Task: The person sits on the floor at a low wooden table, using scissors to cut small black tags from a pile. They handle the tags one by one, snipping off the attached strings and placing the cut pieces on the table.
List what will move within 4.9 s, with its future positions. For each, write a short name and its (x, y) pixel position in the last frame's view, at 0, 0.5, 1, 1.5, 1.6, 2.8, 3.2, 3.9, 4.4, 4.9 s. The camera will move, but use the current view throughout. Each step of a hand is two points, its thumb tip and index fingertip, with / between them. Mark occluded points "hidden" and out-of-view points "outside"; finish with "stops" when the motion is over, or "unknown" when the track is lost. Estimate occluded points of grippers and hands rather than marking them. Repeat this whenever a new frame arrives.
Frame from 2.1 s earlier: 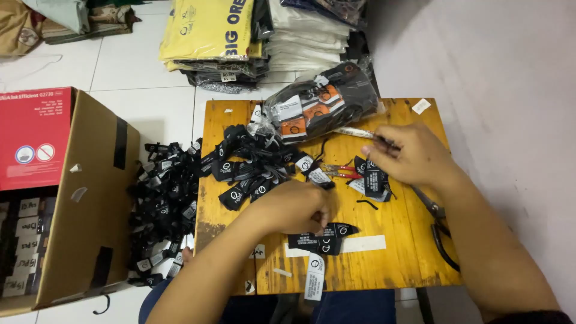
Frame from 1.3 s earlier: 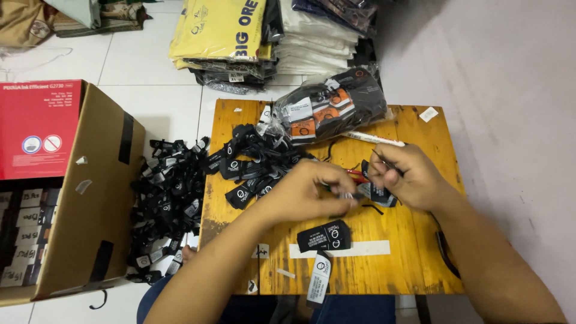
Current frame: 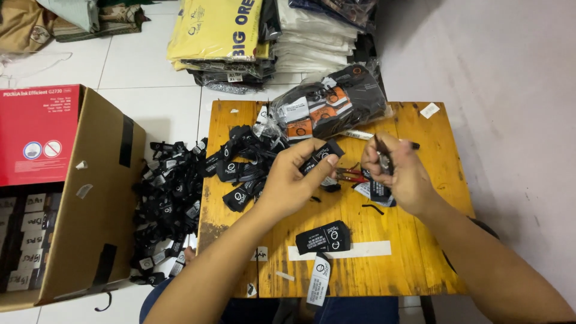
black fabric tag: (321, 156) (325, 160) (327, 162) (328, 161) (328, 162) (328, 162) (329, 162) (331, 164) (331, 164) (335, 168)
small thread snips: (383, 155) (359, 170) (357, 170) (354, 168) (354, 168) (353, 167) (354, 167) stops
left hand: (336, 158)/(340, 157) (346, 160)/(347, 155) (347, 159)/(350, 155) (350, 162)/(350, 159) (351, 161)/(351, 161) (351, 161)/(352, 158) (351, 161)/(352, 158) (351, 165)/(350, 168) (351, 165)/(350, 165) (353, 169)/(354, 170)
right hand: (409, 138)/(370, 162) (369, 150)/(347, 179) (367, 154)/(351, 183) (365, 153)/(356, 188) (364, 152)/(355, 187) (363, 152)/(353, 187) (364, 153)/(352, 187) (362, 152)/(354, 188) (363, 151)/(353, 188) (366, 153)/(361, 191)

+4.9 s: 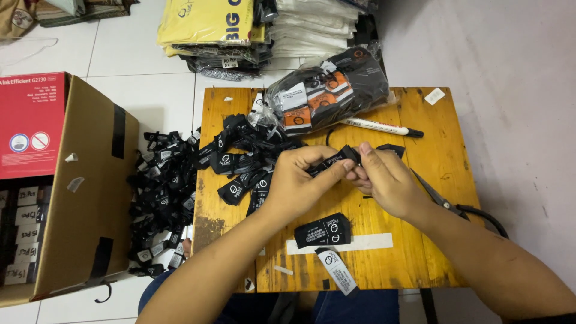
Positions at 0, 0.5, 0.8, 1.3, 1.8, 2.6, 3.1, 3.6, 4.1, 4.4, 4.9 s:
black fabric tag: (334, 159) (333, 159) (334, 159) (335, 160) (328, 148) (337, 150) (341, 154) stops
small thread snips: (358, 161) (357, 162) (355, 162) (357, 160) (355, 154) (356, 149) (356, 157) stops
left hand: (353, 161)/(355, 162) (354, 160)/(356, 161) (354, 159)/(355, 161) (354, 162)/(355, 163) (340, 147)/(350, 148) (338, 147)/(337, 139) (338, 153)/(338, 143) stops
right hand: (367, 143)/(362, 183) (365, 143)/(364, 184) (365, 145)/(359, 183) (364, 142)/(364, 183) (369, 138)/(360, 179) (369, 135)/(350, 162) (362, 144)/(351, 173) stops

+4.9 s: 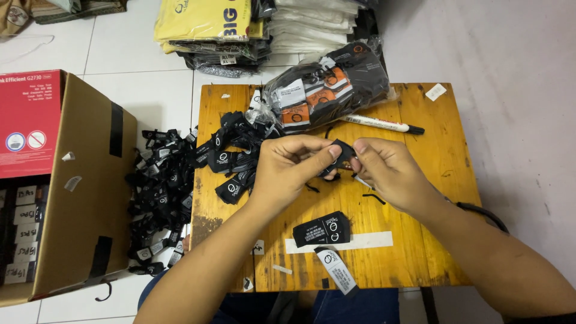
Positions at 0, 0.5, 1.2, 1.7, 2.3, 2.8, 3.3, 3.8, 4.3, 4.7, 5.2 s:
black fabric tag: (340, 152) (341, 154) (341, 154) (341, 155) (342, 154) (339, 158) (336, 136) (342, 139) (343, 141) (342, 138) (344, 137)
small thread snips: (354, 155) (354, 156) (353, 156) (353, 155) (351, 149) (380, 140) (404, 112) (407, 116) (388, 130) (423, 112) (426, 121)
left hand: (338, 151)/(337, 143) (336, 151)/(336, 143) (337, 154)/(336, 146) (338, 154)/(336, 146) (339, 153)/(338, 145) (348, 154)/(347, 147) (330, 146)/(324, 132) (328, 145)/(328, 134) stops
right hand: (358, 144)/(352, 173) (359, 143)/(350, 173) (357, 144)/(349, 173) (356, 144)/(350, 175) (357, 140)/(351, 171) (349, 150)/(354, 143) (395, 114)/(373, 123) (382, 122)/(372, 122) (361, 139)/(359, 135) (415, 106)/(393, 137) (384, 121)/(411, 139)

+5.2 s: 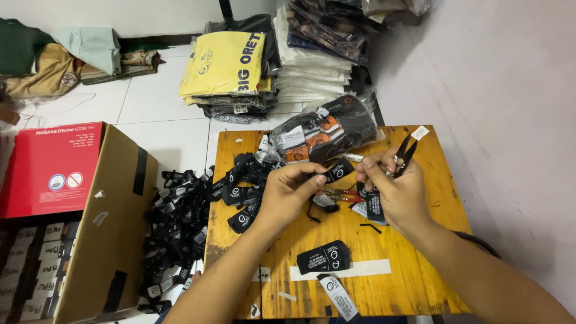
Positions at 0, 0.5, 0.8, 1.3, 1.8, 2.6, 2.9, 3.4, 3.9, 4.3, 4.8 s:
black fabric tag: (337, 171) (330, 182) (325, 179) (324, 175) (326, 177) stops
small thread snips: (402, 157) (394, 172) (401, 164) (347, 179) (346, 181) (347, 181) (349, 181) (344, 183) stops
left hand: (323, 177)/(324, 169) (341, 188)/(342, 181) (336, 183)/(336, 176) (332, 178)/(333, 172) (336, 182)/(337, 174) stops
right hand: (369, 158)/(392, 172) (354, 171)/(380, 190) (368, 161)/(389, 178) (356, 167)/(358, 203) (353, 169)/(358, 209) (356, 167)/(359, 205) (357, 167)/(358, 204) (351, 171)/(356, 210) stops

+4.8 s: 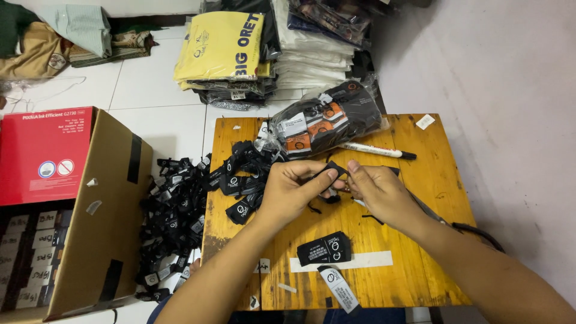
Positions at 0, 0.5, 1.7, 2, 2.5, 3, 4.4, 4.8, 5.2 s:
black fabric tag: (332, 169) (337, 171) (338, 173) (337, 174) (329, 178) (326, 176) (330, 181) (335, 179) (329, 175)
small thread snips: (347, 175) (349, 177) (349, 178) (347, 175) (378, 162) (377, 159) (376, 162) (384, 155) (382, 154)
left hand: (337, 174)/(340, 165) (342, 176)/(344, 169) (342, 178)/(344, 171) (343, 179)/(346, 172) (344, 191)/(336, 147) (331, 171)/(328, 165) (342, 186)/(348, 184) (340, 186)/(346, 186) (333, 178)/(340, 182)
right hand: (355, 160)/(360, 200) (352, 158)/(358, 201) (353, 162)/(356, 202) (355, 159)/(359, 201) (346, 170)/(348, 164) (356, 166)/(351, 161) (342, 173)/(343, 165) (360, 156)/(352, 162) (361, 155)/(352, 162)

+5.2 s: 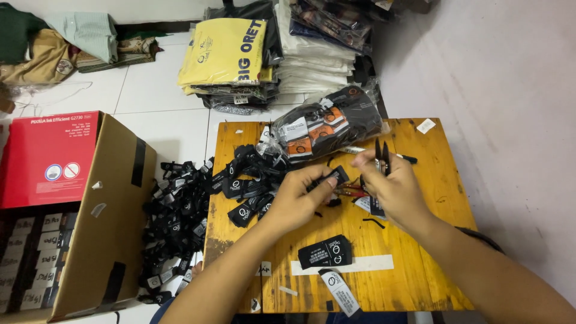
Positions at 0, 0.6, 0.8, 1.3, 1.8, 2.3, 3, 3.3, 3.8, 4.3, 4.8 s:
black fabric tag: (329, 178) (313, 169) (313, 169) (316, 172) stops
small thread snips: (382, 158) (339, 173) (339, 172) (340, 175) (340, 177) stops
left hand: (333, 181)/(340, 186) (329, 168)/(334, 171) (330, 169)/(334, 171) (333, 171)/(337, 174) (334, 170)/(336, 174) (334, 169)/(338, 173) (334, 168)/(337, 172) (334, 170)/(337, 173) stops
right hand: (361, 158)/(352, 165) (352, 169)/(344, 197) (351, 169)/(345, 198) (352, 169)/(347, 197) (349, 168)/(346, 196) stops

